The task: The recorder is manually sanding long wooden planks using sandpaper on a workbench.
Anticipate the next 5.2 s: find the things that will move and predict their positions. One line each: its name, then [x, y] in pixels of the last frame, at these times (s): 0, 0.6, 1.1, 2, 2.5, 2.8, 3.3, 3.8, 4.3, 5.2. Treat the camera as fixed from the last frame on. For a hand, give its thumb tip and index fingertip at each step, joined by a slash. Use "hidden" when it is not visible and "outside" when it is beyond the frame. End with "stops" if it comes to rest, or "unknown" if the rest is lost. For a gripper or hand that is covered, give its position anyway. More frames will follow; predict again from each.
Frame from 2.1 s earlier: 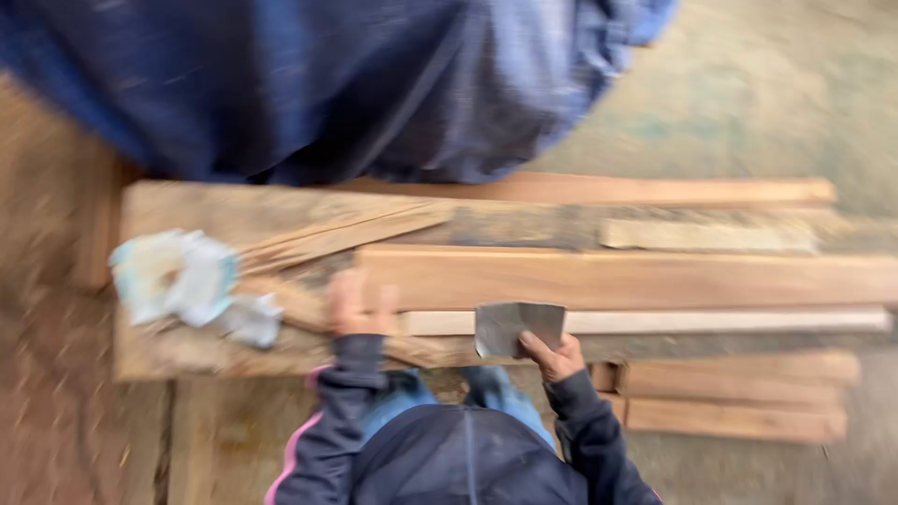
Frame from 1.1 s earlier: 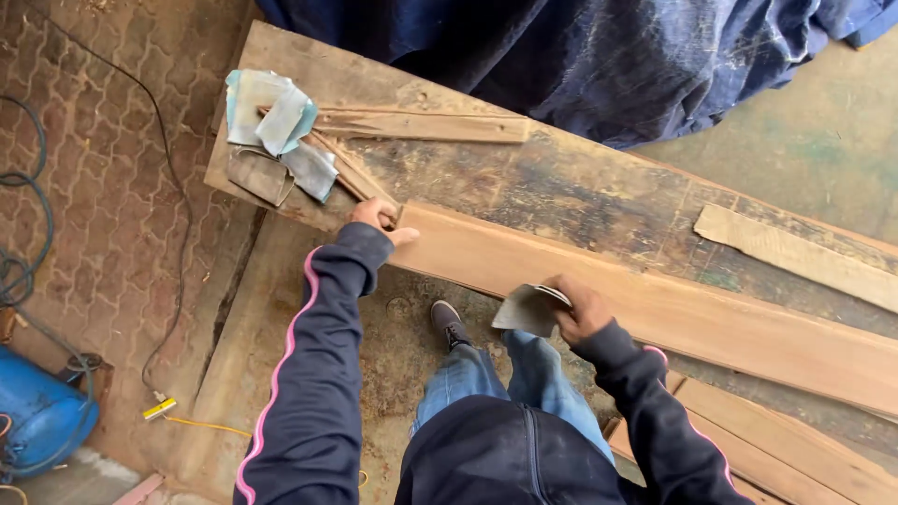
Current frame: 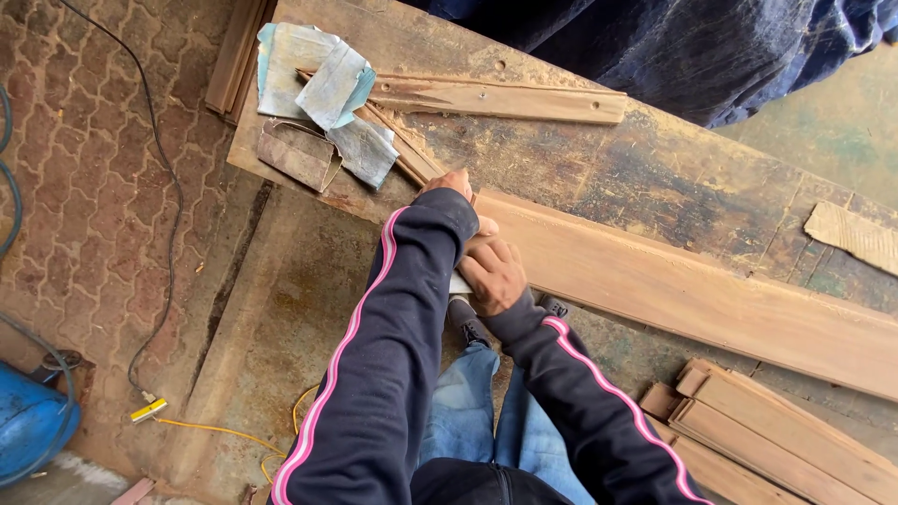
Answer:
long wide wooden plank: [695, 299] [696, 299] [725, 306] [765, 314] [771, 339] [771, 339] [820, 333] [862, 345] [840, 341] [785, 326]
large grey sandpaper sheet: [462, 282] [510, 292] [488, 290] [711, 350] [692, 385] [698, 386] [741, 333] [763, 347] [806, 360] [820, 366]
left hand: [491, 232]/[463, 202] [490, 231]/[461, 202] [487, 232]/[456, 208] [478, 238]/[445, 214] [688, 396]/[674, 378] [663, 376]/[637, 371] [632, 293]/[683, 258] [629, 292]/[677, 253] [609, 286]/[650, 245] [619, 293]/[668, 252]
right hand: [461, 291]/[460, 265] [529, 304]/[518, 278] [506, 289]/[505, 278] [716, 349]/[723, 341] [771, 437]/[828, 418] [750, 450]/[797, 432] [702, 331]/[751, 335] [740, 355]/[776, 344] [789, 366]/[817, 356] [778, 357]/[806, 359]

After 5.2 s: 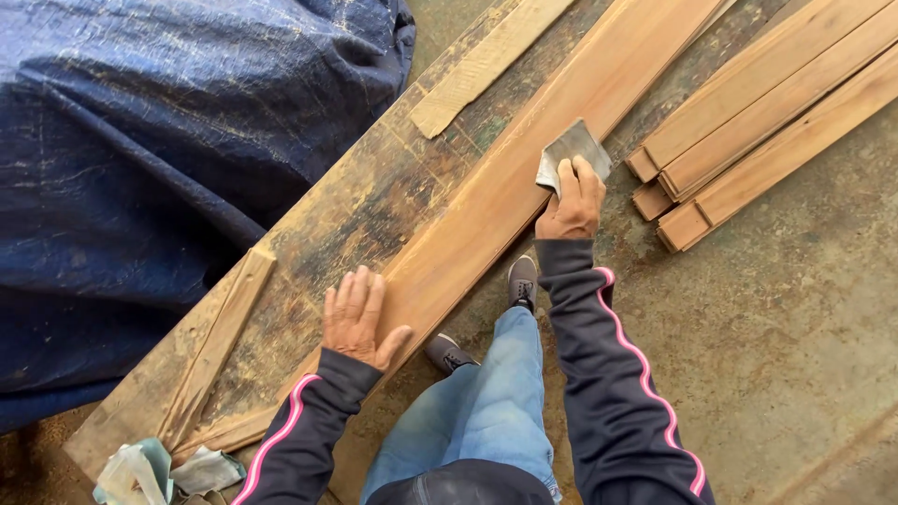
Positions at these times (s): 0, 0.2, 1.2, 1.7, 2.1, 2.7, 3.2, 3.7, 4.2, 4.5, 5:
long wide wooden plank: [526, 168] [524, 175] [531, 157] [537, 151] [534, 150] [524, 159] [467, 248] [458, 246] [483, 208] [512, 154] [532, 148]
large grey sandpaper sheet: [572, 157] [472, 279] [449, 284] [419, 315] [514, 210] [421, 325] [371, 411] [358, 421] [441, 302] [395, 336] [524, 192]
left hand: [411, 335]/[387, 284] [355, 367]/[324, 330] [346, 374]/[319, 339] [344, 374]/[319, 340] [346, 376]/[319, 342] [345, 377]/[319, 342] [339, 380]/[329, 356] [339, 382]/[329, 365] [335, 384]/[327, 366] [381, 378]/[343, 331] [434, 347]/[372, 284]
right hand: [550, 191]/[561, 167] [471, 304]/[467, 273] [449, 308]/[441, 279] [430, 320]/[424, 297] [506, 230]/[508, 210] [425, 346]/[412, 325] [400, 427]/[366, 420] [392, 446]/[366, 437] [449, 336]/[431, 325] [415, 359]/[391, 344] [531, 203]/[524, 182]

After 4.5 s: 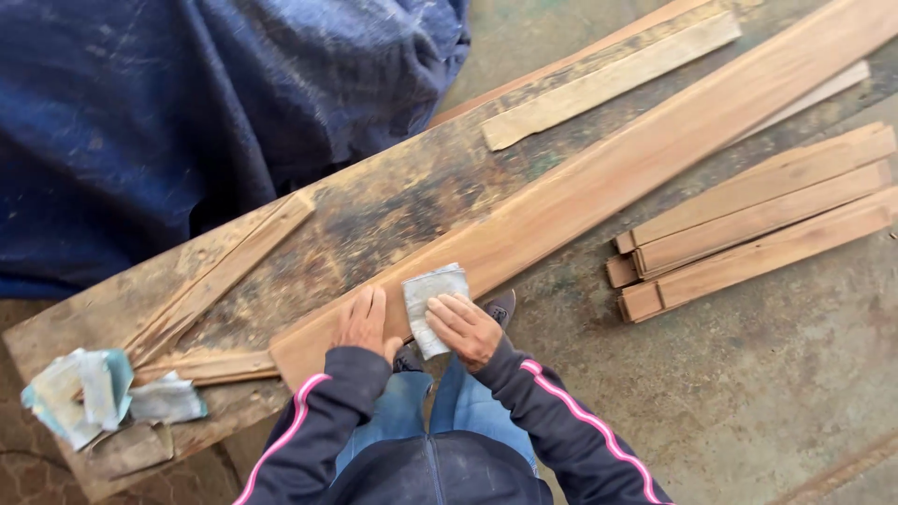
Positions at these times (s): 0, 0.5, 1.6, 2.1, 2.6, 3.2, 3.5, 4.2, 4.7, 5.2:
long wide wooden plank: [596, 182] [595, 187] hidden hidden [580, 228] [572, 232] [562, 240] [616, 196] [579, 230] [486, 303]
large grey sandpaper sheet: [436, 307] [595, 219] [705, 167] [864, 54] [851, 45] [774, 58] [674, 133] [741, 104] [532, 237] [439, 316]
left hand: [397, 344]/[379, 286] [452, 333]/[416, 252] unknown
right hand: [448, 336]/[431, 314] [597, 232]/[598, 211] [698, 178]/[697, 166] [845, 69]/[849, 62] [845, 60]/[845, 48] [767, 79]/[760, 67] [691, 153]/[669, 136] [742, 138]/[730, 114] [556, 262]/[523, 252] [464, 344]/[423, 327]

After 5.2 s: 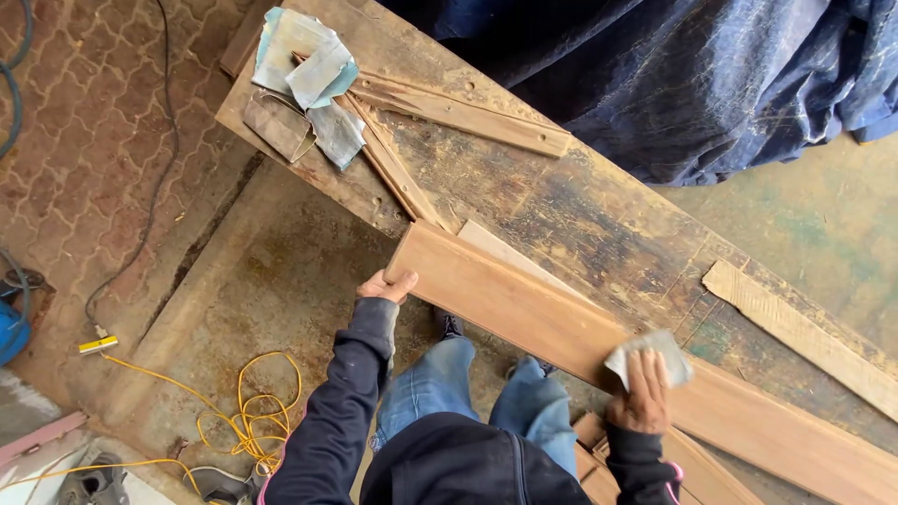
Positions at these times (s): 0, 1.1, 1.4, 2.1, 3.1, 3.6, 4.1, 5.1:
long wide wooden plank: [673, 390] [667, 376] [666, 377] [659, 369] [632, 373] [562, 350] [551, 341] [690, 384]
large grey sandpaper sheet: [648, 361] [595, 351] [449, 271] [529, 312] [434, 254] [422, 240] [393, 218] [633, 318]
left hand: [412, 277]/[409, 276] [390, 268]/[405, 269] [397, 261]/[406, 278] [383, 260]/[397, 262] [375, 256]/[387, 260] [357, 254]/[370, 257] [356, 256]/[357, 260] [356, 246]/[355, 253]
right hand: [631, 393]/[631, 353] [579, 381]/[562, 343] [439, 301]/[431, 265] [530, 337]/[515, 307] [440, 282]/[416, 252] [429, 265]/[404, 240] [391, 242]/[374, 223] [625, 342]/[603, 314]

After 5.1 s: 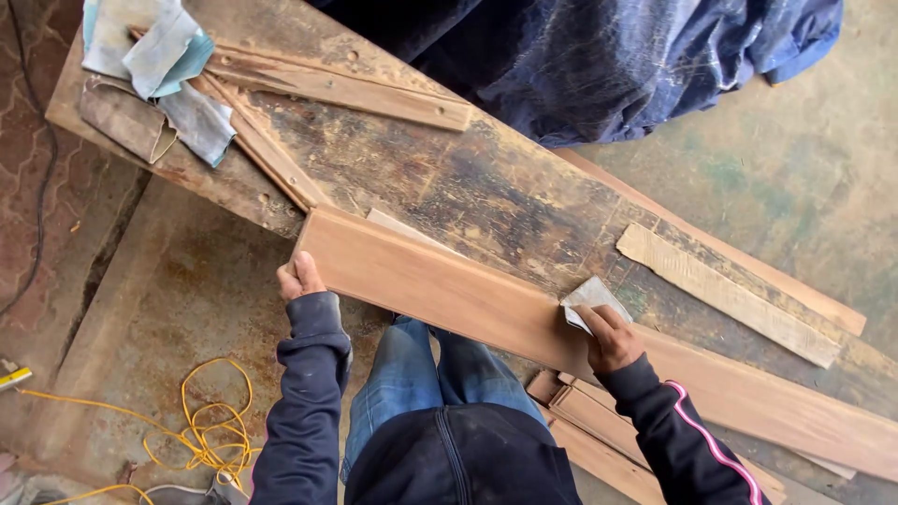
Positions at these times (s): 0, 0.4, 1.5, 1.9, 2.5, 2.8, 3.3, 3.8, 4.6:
long wide wooden plank: [652, 365] [663, 363] [717, 405] [685, 399] [684, 394] [682, 395] [767, 411] [730, 415] [417, 311]
large grey sandpaper sheet: [595, 306] [600, 306] [758, 384] [825, 418] [848, 418] outside [896, 462] [744, 375] [265, 48]
left hand: [303, 256]/[304, 262] [321, 250]/[318, 259] [603, 398]/[576, 338] [579, 401]/[553, 337] [582, 401]/[551, 338] [577, 400]/[547, 339] [605, 387]/[582, 329] [603, 367]/[567, 333] [199, 125]/[177, 83]
right hand: [589, 330]/[566, 305] [586, 334]/[578, 305] [717, 396]/[717, 376] [783, 427]/[785, 407] [815, 423]/[815, 410] [876, 446]/[873, 429] [870, 463]/[882, 451] [707, 397]/[716, 376] [290, 94]/[269, 57]

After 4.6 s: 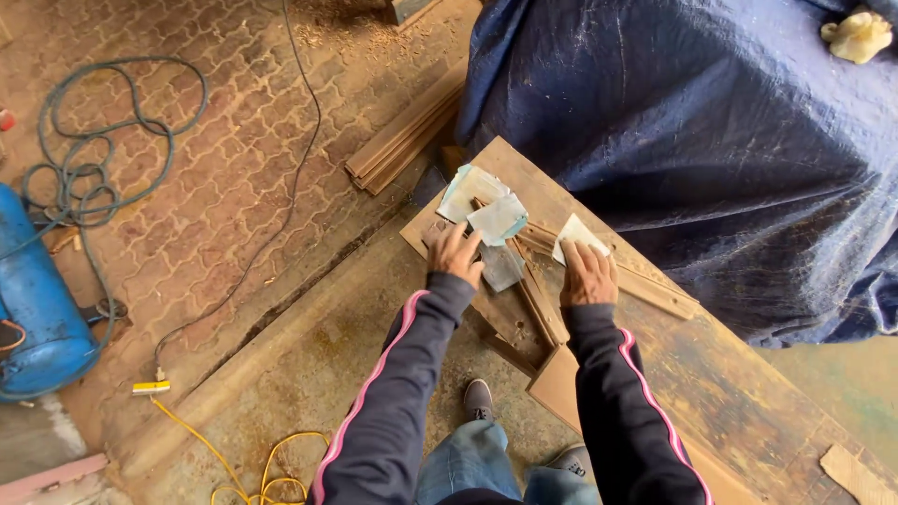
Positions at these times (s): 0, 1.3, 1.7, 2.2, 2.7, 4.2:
long wide wooden plank: [659, 456] outside outside outside outside outside
large grey sandpaper sheet: [579, 241] [659, 278] stops
folded pale blue sandpaper: [498, 219] [676, 463] [671, 469] [733, 496] [712, 486] [668, 450]
left hand: [475, 260]/[474, 232] [552, 392]/[531, 383] [551, 388]/[527, 400] [543, 382]/[521, 391] [542, 383]/[522, 389] [552, 379]/[533, 385]
right hand: [567, 264]/[564, 240] [662, 486]/[681, 454] [646, 484]/[663, 451] outside/[720, 482] [685, 490]/[707, 476] [658, 465]/[677, 451]

